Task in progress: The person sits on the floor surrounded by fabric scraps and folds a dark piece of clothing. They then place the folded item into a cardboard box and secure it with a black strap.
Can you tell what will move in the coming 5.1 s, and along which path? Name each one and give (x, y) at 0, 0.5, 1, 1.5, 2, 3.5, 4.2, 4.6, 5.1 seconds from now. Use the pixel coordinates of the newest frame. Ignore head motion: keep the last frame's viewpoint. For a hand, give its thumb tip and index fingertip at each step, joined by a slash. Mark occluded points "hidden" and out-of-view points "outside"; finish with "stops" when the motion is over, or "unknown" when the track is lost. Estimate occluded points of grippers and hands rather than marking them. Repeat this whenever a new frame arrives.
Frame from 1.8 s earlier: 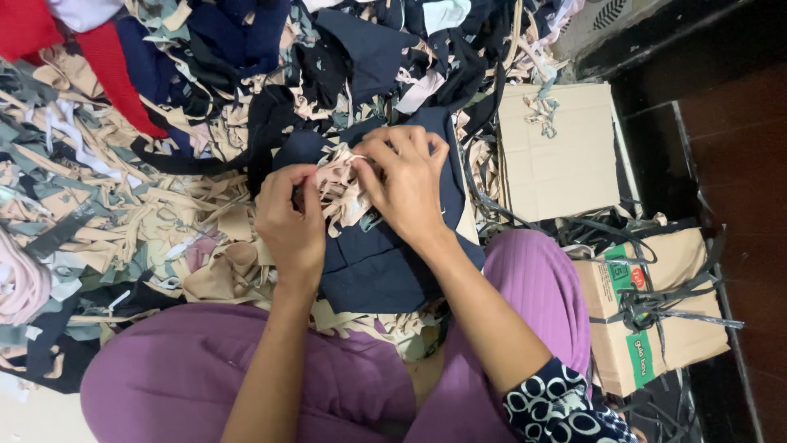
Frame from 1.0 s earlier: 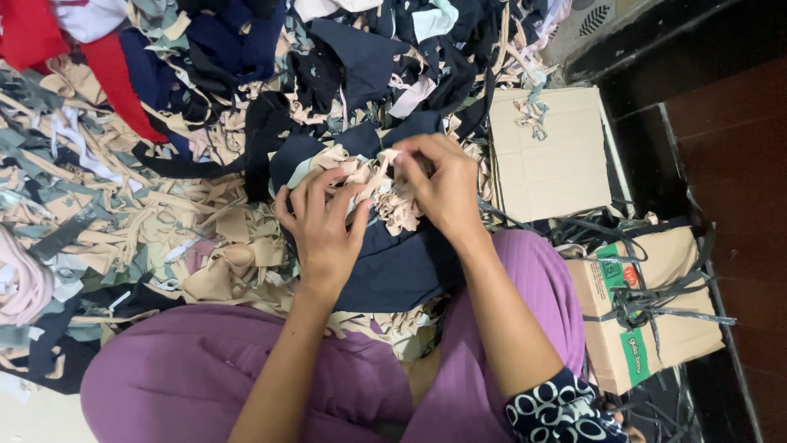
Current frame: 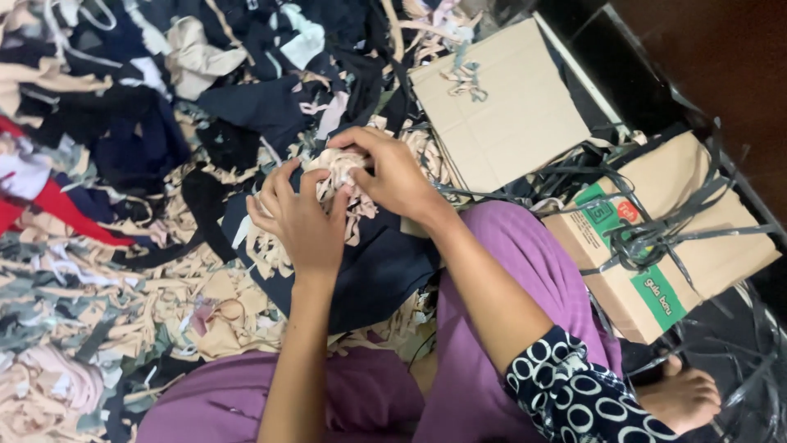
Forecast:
bunch of beige fabric strips: (334, 187) (348, 175) (347, 176) (338, 189) (324, 202) (284, 224) (232, 230) stops
left hand: (343, 186)/(324, 182) (327, 187)/(317, 180) (341, 179)/(331, 180) (333, 182)/(327, 186) (317, 195)/(312, 199) (314, 245)/(299, 245) (205, 263)/(185, 253) (209, 311)/(187, 291) (189, 293)/(174, 281)
right hand: (352, 171)/(331, 143) (368, 156)/(355, 127) (363, 159)/(357, 128) (352, 166)/(353, 160) (336, 186)/(333, 181) (331, 229)/(318, 231) (206, 258)/(165, 255) (238, 312)/(191, 281) (206, 282)/(189, 255)

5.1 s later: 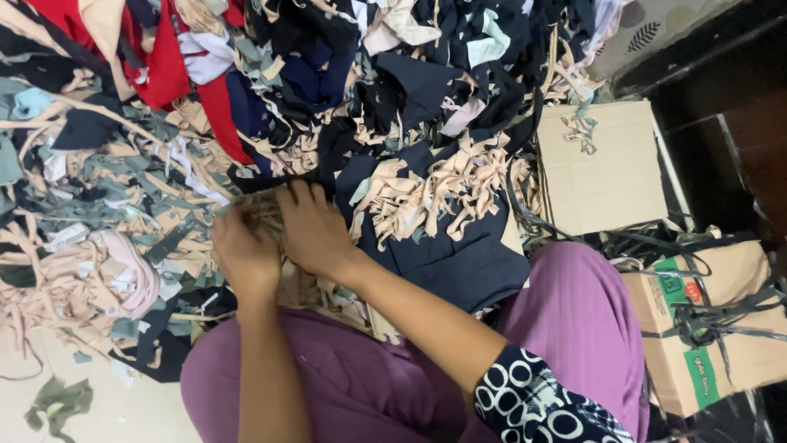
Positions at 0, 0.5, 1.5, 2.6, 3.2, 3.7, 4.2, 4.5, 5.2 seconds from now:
bunch of pink and grey scraps: hidden hidden (347, 134) (358, 139) (392, 62) (396, 129) stops
left hand: (255, 233)/(244, 216) (237, 171)/(232, 171) (314, 172)/(272, 132) (344, 158)/(335, 134) (340, 160)/(320, 138) (331, 146)/(315, 138) (314, 121)/(297, 103) (342, 21)/outside outside
right hand: (289, 227)/(281, 196) (331, 130)/(342, 80) (363, 134)/(353, 116) (373, 111)/(362, 99) (453, 18)/(411, 9) outside outside outside unknown

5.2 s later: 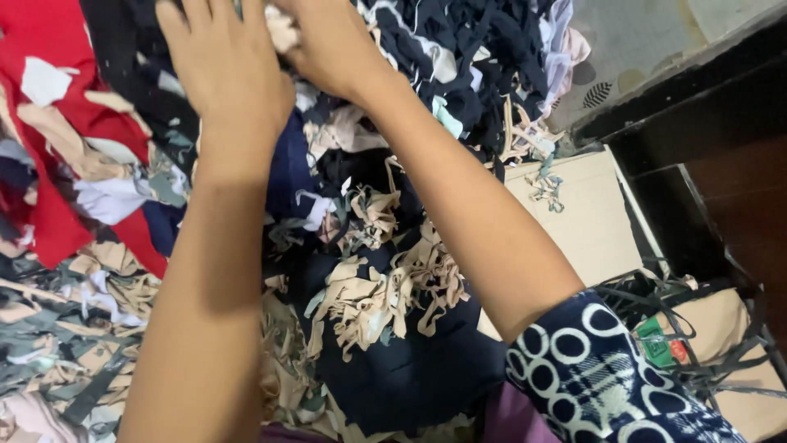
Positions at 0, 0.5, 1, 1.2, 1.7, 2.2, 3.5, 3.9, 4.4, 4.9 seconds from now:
bunch of pink and grey scraps: (350, 219) (350, 219) (350, 219) (350, 219) (348, 201) (406, 182) (391, 314) (396, 333) (403, 341) (402, 340)
long olive green fabric strip: hidden outside (317, 30) (290, 96) (290, 96) hidden (302, 187) (172, 232) stops
crumpled beige fabric scrap: (344, 63) (398, 40) (446, 52) (454, 46) (358, 206) (493, 205) hidden hidden hidden hidden
thin black fabric strip: hidden hidden hidden hidden hidden hidden (344, 291) (344, 291) (342, 322) (291, 333)
left hand: (268, 61)/outside (272, 9)/outside (244, 48)/outside (364, 166)/(370, 148) (322, 197)/(332, 177) (325, 172)/(329, 101) (266, 263)/(277, 254) (384, 340)/(346, 306) (368, 378)/(376, 362) (318, 404)/(314, 389)

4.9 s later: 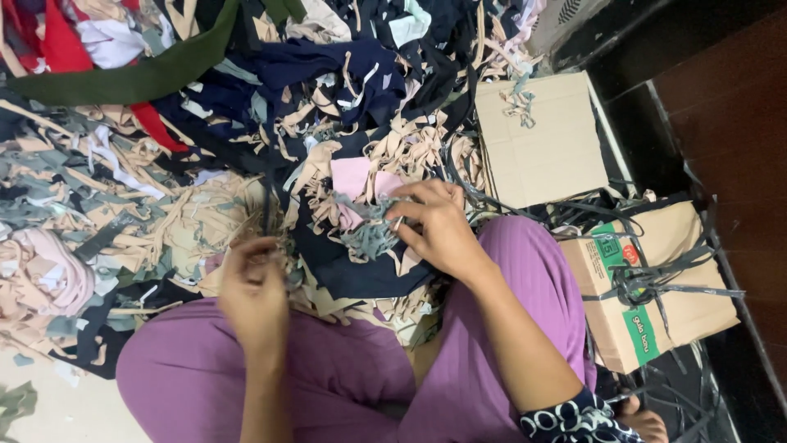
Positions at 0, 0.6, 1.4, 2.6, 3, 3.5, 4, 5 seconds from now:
bunch of pink and grey scraps: (365, 209) (365, 219) (377, 226) (367, 228) (368, 211) (378, 213) (378, 216) (349, 202)
thin black fabric strip: (268, 197) (234, 196) stops
left hand: (290, 260)/(286, 244) (336, 258)/(343, 232) (363, 269)/(362, 244) (328, 221)/(324, 212) (393, 237)/(393, 226) (405, 277)/(400, 253) (400, 271)/(393, 253) (327, 167)/(326, 167)
right hand: (394, 225)/(390, 222) (398, 218)/(381, 201) (421, 252)/(409, 218) (405, 221)/(401, 208) (403, 221)/(405, 192) (412, 223)/(420, 190) (416, 248)/(426, 212) (360, 172)/(360, 165)

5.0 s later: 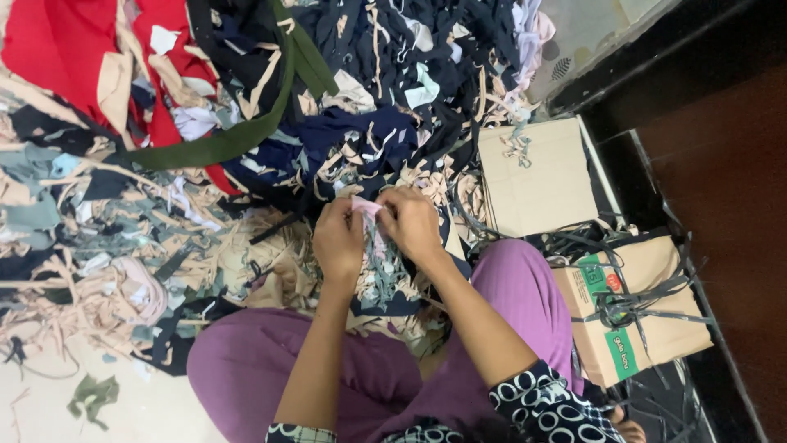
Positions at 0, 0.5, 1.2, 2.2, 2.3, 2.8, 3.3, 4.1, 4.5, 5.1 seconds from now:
off-white fabric scrap: (348, 94) (348, 94) (354, 96) (376, 257) (371, 263) (377, 290) (421, 264) (432, 270) stops
left hand: (354, 210)/(353, 210) (357, 208)/(353, 197) (316, 173)/(300, 164) (348, 283)/(343, 260) (358, 282)/(349, 257) (368, 285)/(363, 281) (402, 286)/(393, 266) (403, 315)/(394, 283) (383, 310)/(377, 297) (358, 285)/(358, 277)
right hand: (380, 213)/(380, 207) (384, 201)/(377, 195) (363, 103)/(358, 88) (378, 273)/(375, 253) (378, 287)/(373, 262) (389, 298)/(388, 285) (429, 278)/(432, 253) (427, 306)/(430, 286) (434, 298)/(429, 290) (386, 295)/(386, 274)

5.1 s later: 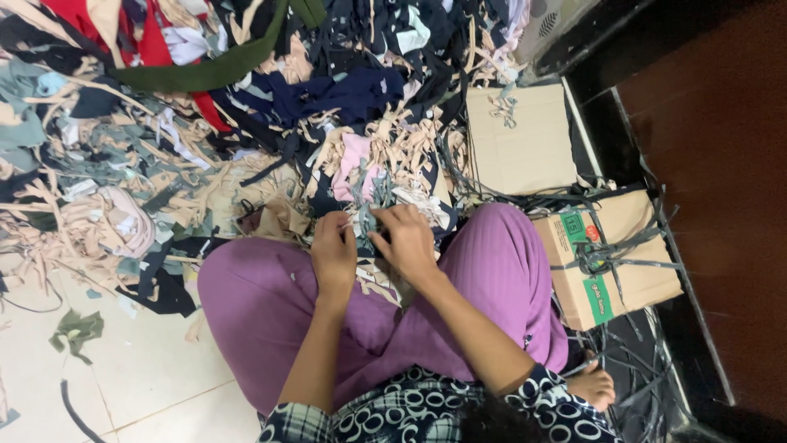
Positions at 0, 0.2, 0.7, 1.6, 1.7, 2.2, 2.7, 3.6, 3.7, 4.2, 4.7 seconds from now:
bunch of pink and grey scraps: (364, 185) (358, 187) (350, 181) (347, 186) (347, 186) (347, 186) (347, 186) (360, 182) stops
small pale fabric scraps: hidden hidden hidden outside outside outside (391, 117) (400, 196) (401, 196) (401, 208) (405, 204)
left hand: (345, 225)/(344, 217) (328, 224)/(328, 214) (340, 211)/(334, 188) (279, 58)/outside (283, 63)/(253, 4) (286, 62)/(258, 8) (392, 146)/(349, 95) (364, 205)/(366, 190) (367, 205)/(362, 193) (380, 227)/(363, 207) (389, 242)/(381, 210)
right hand: (372, 236)/(373, 215) (369, 226)/(367, 212) (368, 195)/(358, 186) outside outside outside (374, 123)/(376, 105) (402, 193)/(398, 186) (405, 197)/(394, 188) (403, 214)/(402, 195) (418, 216)/(419, 193)

